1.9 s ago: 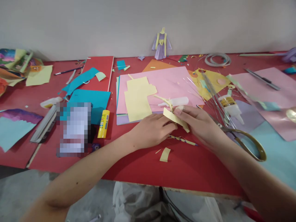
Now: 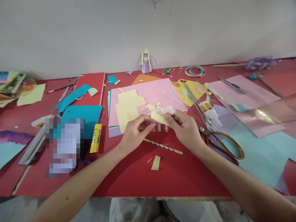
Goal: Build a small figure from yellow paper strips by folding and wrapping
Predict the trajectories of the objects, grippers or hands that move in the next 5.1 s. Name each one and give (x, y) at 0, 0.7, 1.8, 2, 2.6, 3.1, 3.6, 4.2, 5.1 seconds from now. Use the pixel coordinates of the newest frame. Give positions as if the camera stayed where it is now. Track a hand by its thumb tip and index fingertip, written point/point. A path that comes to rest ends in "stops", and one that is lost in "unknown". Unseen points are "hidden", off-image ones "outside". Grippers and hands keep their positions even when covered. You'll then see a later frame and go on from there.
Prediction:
yellow paper strip figure: (159, 116) (161, 112) (162, 109) (163, 112) (168, 117) (165, 114) (165, 113) (163, 114) (162, 120)
left hand: (156, 125)/(155, 124) (154, 124)/(154, 123) (154, 127)/(155, 125) (156, 130)/(159, 130) (160, 138)/(164, 139) (157, 134)/(161, 134) (156, 131)/(160, 128) (155, 128)/(158, 126) (160, 138)/(163, 137)
right hand: (164, 115)/(166, 122) (168, 113)/(169, 119) (171, 108)/(173, 117) (168, 111)/(169, 119) (169, 111)/(171, 119) (171, 112)/(170, 116) (171, 110)/(170, 113) (169, 113)/(167, 116) (164, 113)/(162, 112)

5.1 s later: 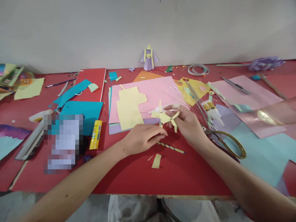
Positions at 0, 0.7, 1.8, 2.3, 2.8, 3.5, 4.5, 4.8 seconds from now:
yellow paper strip figure: (165, 118) (164, 120) (162, 122) (162, 125) (162, 124) (160, 113) stops
left hand: (162, 136)/(165, 136) (164, 139)/(166, 138) (164, 140)/(165, 140) (164, 141)/(165, 140) (165, 141)/(166, 140) (158, 126)/(161, 124) (159, 125)/(161, 121) (158, 125)/(160, 120)
right hand: (166, 111)/(165, 110) (165, 114)/(164, 113) (163, 116)/(161, 115) (164, 118)/(160, 114) (164, 115)/(161, 114) (165, 120)/(160, 117) (166, 115)/(162, 120) (165, 115)/(166, 123)

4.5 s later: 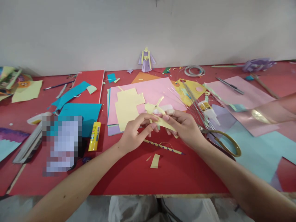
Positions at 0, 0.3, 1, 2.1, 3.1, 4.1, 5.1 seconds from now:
yellow paper strip figure: (158, 115) (159, 115) (158, 116) (152, 119) stops
left hand: (156, 126)/(158, 121) (156, 126)/(158, 121) (155, 125)/(158, 122) (159, 133)/(163, 134) (160, 136)/(164, 136) stops
right hand: (163, 116)/(160, 121) (162, 116)/(163, 124) (162, 115)/(164, 123) (158, 119)/(163, 128) (157, 120)/(159, 128) (156, 121)/(156, 124) (158, 121)/(154, 121)

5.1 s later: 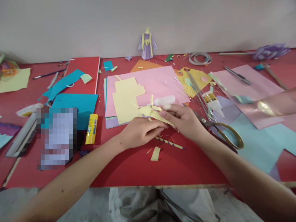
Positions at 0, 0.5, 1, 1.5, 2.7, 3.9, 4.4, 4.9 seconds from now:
yellow paper strip figure: (153, 113) (154, 108) (158, 105) (160, 109) (156, 114) (156, 113) (158, 109) (159, 112)
left hand: (160, 129)/(165, 128) (161, 127)/(171, 119) (149, 106)/(148, 91) (151, 116)/(160, 107) (145, 119)/(162, 107) (145, 119)/(163, 106) (148, 115)/(162, 101) (150, 120)/(171, 114)
right hand: (159, 112)/(155, 112) (162, 110)/(165, 118) (165, 106)/(164, 114) (163, 106)/(167, 119) (157, 114)/(159, 124) (158, 112)/(160, 124) (164, 105)/(168, 122) (163, 111)/(158, 116)

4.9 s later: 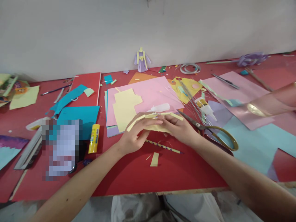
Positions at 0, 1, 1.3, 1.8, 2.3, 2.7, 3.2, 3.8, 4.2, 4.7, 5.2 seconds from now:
yellow paper strip figure: (155, 120) (151, 115) (146, 113) (151, 118) stops
left hand: (147, 128)/(164, 121) (145, 116)/(150, 115) (140, 109)/(143, 115) (151, 118)/(154, 115) (153, 120)/(155, 117) (150, 117)/(152, 115) (149, 117)/(153, 115) (150, 117)/(153, 114) (152, 121)/(157, 117) stops
right hand: (158, 119)/(155, 123) (160, 117)/(169, 125) (156, 120)/(167, 127) (157, 120)/(161, 127) (155, 123)/(160, 129) (154, 124)/(155, 117) (155, 122)/(155, 122) (155, 123)/(155, 124) (154, 125)/(155, 126) stops

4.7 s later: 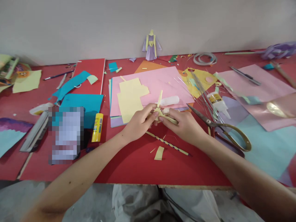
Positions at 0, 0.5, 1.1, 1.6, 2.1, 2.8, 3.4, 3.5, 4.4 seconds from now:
right hand: (161, 119)/(161, 120) (161, 119)/(160, 119) (162, 118)/(160, 110) (162, 118)/(160, 110) (163, 117)/(161, 110) (163, 118)/(159, 111) stops

